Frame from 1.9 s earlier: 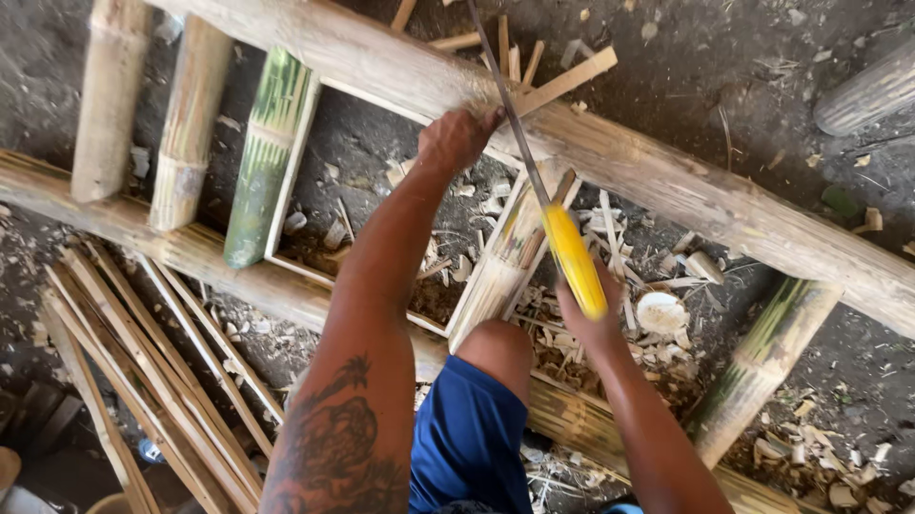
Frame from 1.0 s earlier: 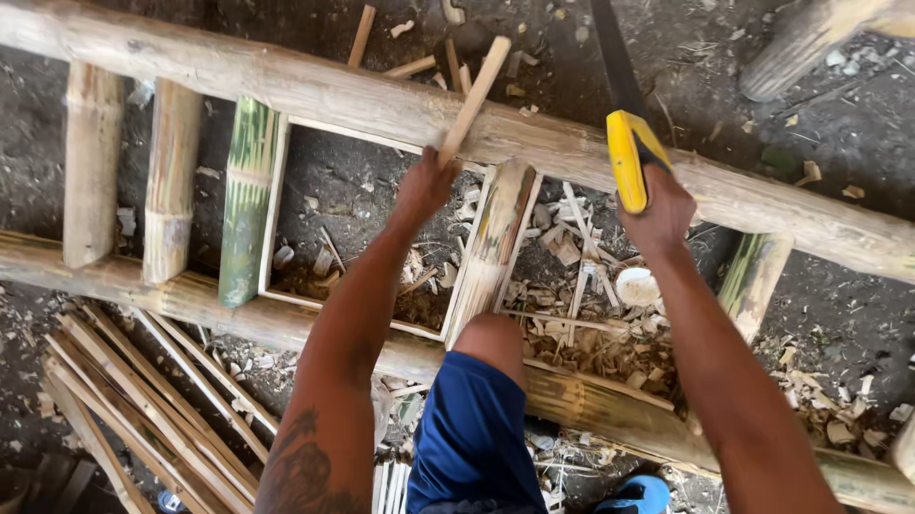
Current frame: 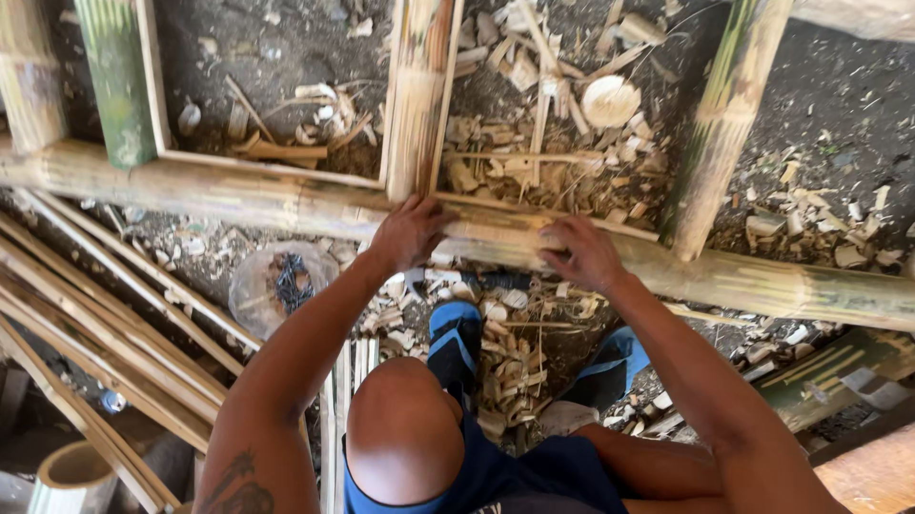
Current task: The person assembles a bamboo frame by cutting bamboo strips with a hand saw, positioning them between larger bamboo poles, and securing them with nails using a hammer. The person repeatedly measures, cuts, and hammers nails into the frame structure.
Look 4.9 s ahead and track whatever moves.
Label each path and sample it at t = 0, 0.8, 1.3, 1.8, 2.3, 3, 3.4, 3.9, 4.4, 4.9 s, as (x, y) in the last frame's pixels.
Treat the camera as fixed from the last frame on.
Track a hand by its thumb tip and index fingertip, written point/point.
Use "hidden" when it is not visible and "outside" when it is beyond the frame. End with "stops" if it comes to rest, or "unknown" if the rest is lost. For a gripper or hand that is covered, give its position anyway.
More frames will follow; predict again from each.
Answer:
short flat bamboo strip: (497, 224) (453, 231) (453, 231) (450, 230) (449, 236) (460, 216) (454, 217) (444, 225) (414, 240) (414, 240)
claw hammer with black grip: hidden (445, 290) (441, 283) (439, 272) (413, 259) (379, 254) (378, 247) (467, 192) (453, 211) (508, 240)
left hand: (443, 240)/(455, 214) (307, 271)/(299, 258) (284, 282)/(280, 275) (342, 208)/(345, 207) (345, 215)/(344, 212) (358, 213)/(355, 212) (356, 217)/(350, 212) (353, 221)/(352, 215) (300, 274)/(300, 276) (284, 273)/(275, 272)
right hand: (541, 256)/(543, 232) (472, 314)/(476, 285) (449, 311)/(460, 302) (443, 301)/(457, 300) (425, 293)/(433, 282) (399, 278)/(404, 268) (401, 275)/(409, 267) (468, 229)/(480, 214) (449, 243)/(466, 238) (497, 275)/(512, 246)

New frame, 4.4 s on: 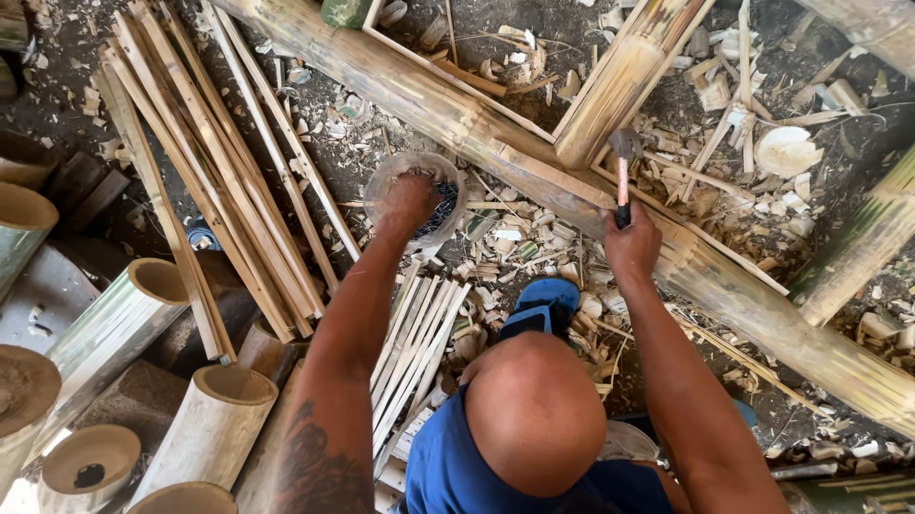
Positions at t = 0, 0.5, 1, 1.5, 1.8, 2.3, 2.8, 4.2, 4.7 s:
claw hammer with black grip: (623, 183) (677, 226) (733, 285) (735, 289) (728, 292) (728, 275) (685, 258) (648, 264) (647, 263)
left hand: (432, 191)/(427, 194) (432, 179)/(423, 175) (684, 222)/(685, 215) (677, 228)/(673, 221) (681, 235)/(678, 229) (671, 235)/(669, 230) (643, 199)/(659, 188) (535, 164)/(539, 160) (595, 190)/(596, 187)
right hand: (604, 212)/(622, 214) (650, 255)/(675, 234) (712, 309)/(729, 296) (720, 320)/(735, 301) (721, 315)/(731, 300) (724, 309)/(726, 311) (679, 291)/(684, 295) (643, 289)/(653, 294) (642, 287)/(650, 294)

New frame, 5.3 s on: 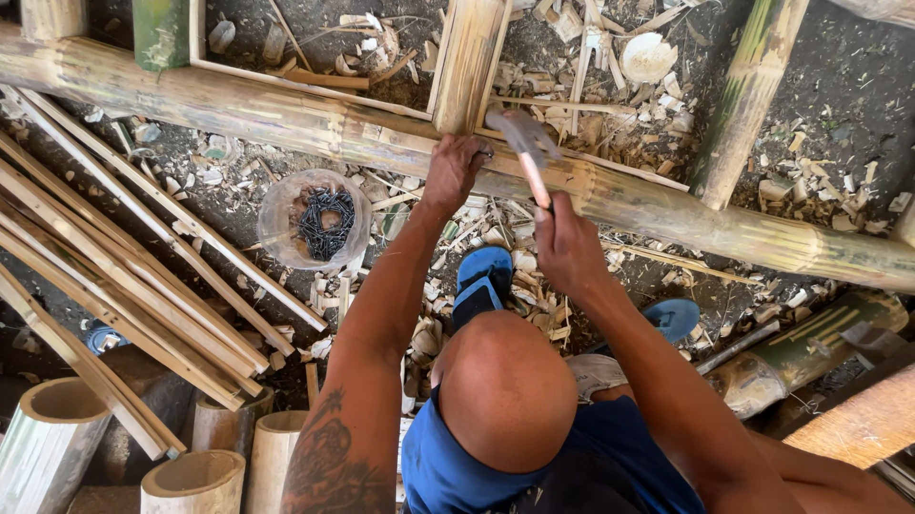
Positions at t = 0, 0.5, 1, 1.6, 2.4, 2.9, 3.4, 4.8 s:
short flat bamboo strip: (483, 158) (473, 157) (595, 98) (707, 87) (693, 94) (705, 87) (706, 98) (728, 69)
claw hammer with black grip: (535, 178) (523, 189) (656, 166) (782, 138) (799, 13) outside (796, 12) (772, 115)
left hand: (487, 159)/(486, 152) (485, 161)/(483, 155) (571, 130)/(613, 132) (721, 111)/(702, 97) (685, 165)/(689, 134) (679, 193)/(685, 139) (684, 192)/(690, 138) (707, 173)/(681, 160)
right hand: (538, 212)/(541, 212) (531, 217)/(541, 217) (630, 197)/(635, 182) (747, 157)/(762, 145) (797, 51)/(794, 52) (807, 34)/(811, 31) (801, 47)/(803, 47) (785, 124)/(775, 116)

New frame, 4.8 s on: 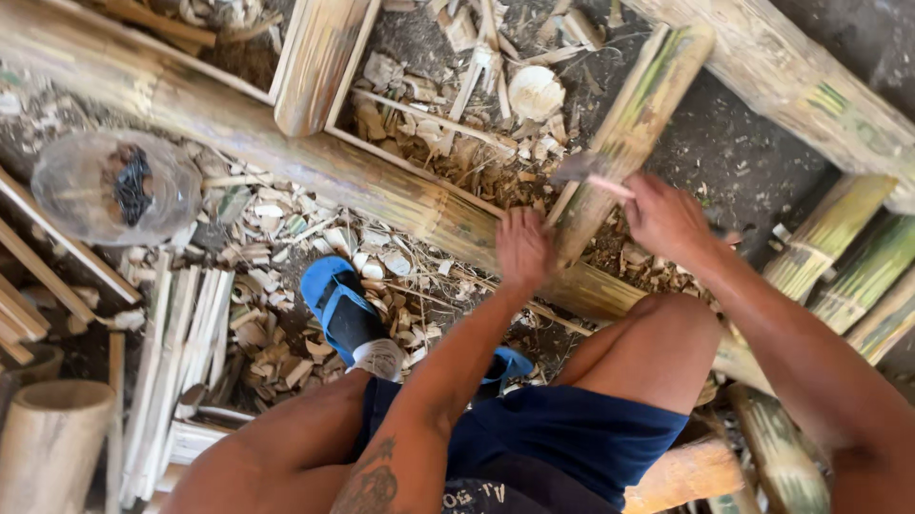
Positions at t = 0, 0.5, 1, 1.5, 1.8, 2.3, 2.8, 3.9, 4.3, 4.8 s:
short flat bamboo strip: (606, 126) (612, 119) (611, 108) (614, 122) (611, 119) (610, 119) (609, 129) (615, 126) (615, 116) (580, 172)
claw hammer with black grip: (618, 190) (527, 145) (543, 139) (516, 126) (512, 108) (560, 160) (534, 146) (689, 111) (732, 54) outside
left hand: (557, 228)/(540, 207) (612, 190)/(591, 163) (617, 193)/(595, 167) (618, 197)/(599, 167) (618, 190)/(596, 164) (615, 195)/(595, 157) (626, 200)/(611, 165) (645, 169)/(605, 109) (669, 148)/(623, 74) (665, 138)/(619, 85)
right hand: (626, 203)/(621, 191) (522, 150)/(489, 153) (525, 153)/(513, 157) (524, 147)/(508, 142) (499, 125)/(491, 134) (542, 170)/(555, 174) (538, 161)/(516, 159) (674, 118)/(671, 105) (745, 72)/(728, 36) (663, 27)/outside

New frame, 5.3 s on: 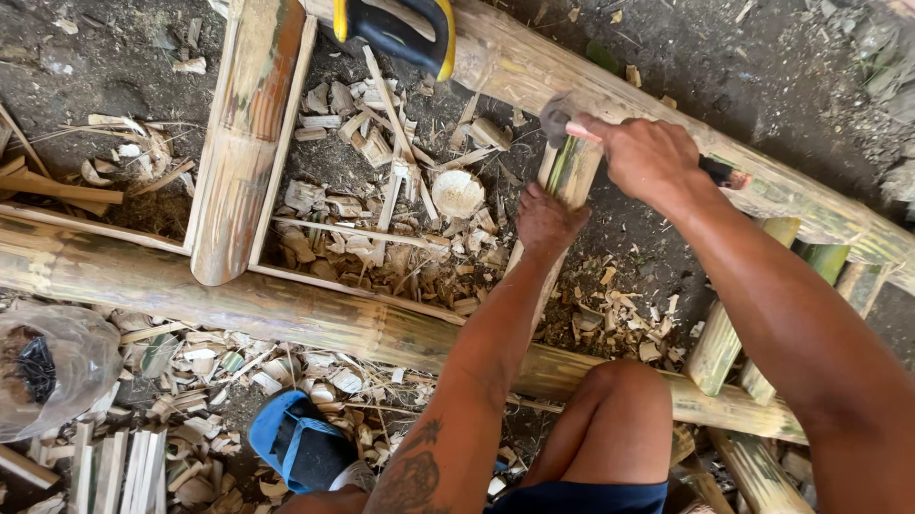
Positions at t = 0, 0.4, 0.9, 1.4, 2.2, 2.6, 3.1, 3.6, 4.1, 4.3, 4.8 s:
claw hammer with black grip: (629, 143) (541, 84) (572, 94) (519, 80) (557, 85) (494, 72) (573, 83) (515, 64) (520, 74) (569, 81) (548, 91)
left hand: (588, 210)/(528, 179) (585, 207)/(533, 182) (587, 203)/(531, 178) (588, 206)/(536, 181) (592, 205)/(538, 178) (590, 206)/(539, 185) (589, 204)/(534, 181) (588, 208)/(537, 188) (589, 207)/(540, 185) (593, 203)/(543, 181) (565, 226)/(513, 190)
right hand: (621, 146)/(583, 119) (544, 102)/(496, 82) (560, 94)/(519, 81) (519, 95)/(467, 68) (542, 113)/(534, 106) (482, 69)/(451, 41) (567, 86)/(511, 69) (525, 80)/(489, 65) (539, 115)/(510, 99) (553, 120)/(539, 106) (557, 103)/(499, 72)

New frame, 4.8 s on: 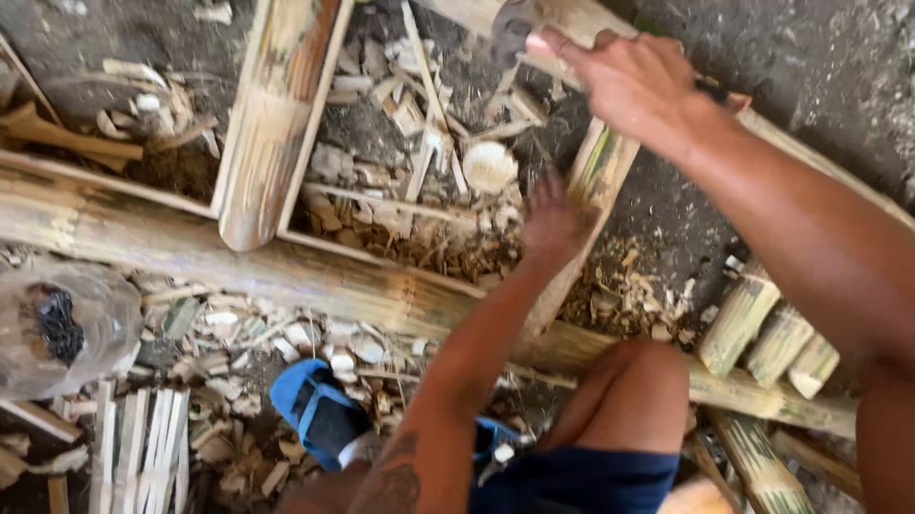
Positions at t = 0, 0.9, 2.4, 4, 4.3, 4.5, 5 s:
short flat bamboo strip: (560, 207) (551, 219) (553, 219) (523, 262) stops
claw hammer with black grip: (608, 69) (451, 140) (521, 166) (313, 324) (279, 323) (301, 296) (233, 427)
thin greenish bamboo strip: hidden hidden hidden hidden (103, 498) (104, 486) (110, 448)
left hand: (600, 209)/(548, 170) (573, 294)/(522, 254) (574, 297)/(522, 252) (117, 425)/(118, 423) (105, 475)/(108, 465) (114, 480)/(112, 471) (124, 422)/(126, 416)
right hand: (617, 81)/(557, 44) (475, 152)/(442, 131) (533, 190)/(521, 192) (282, 340)/(294, 321) (239, 361)/(240, 347) (293, 314)/(275, 312) (206, 378)/(165, 347)

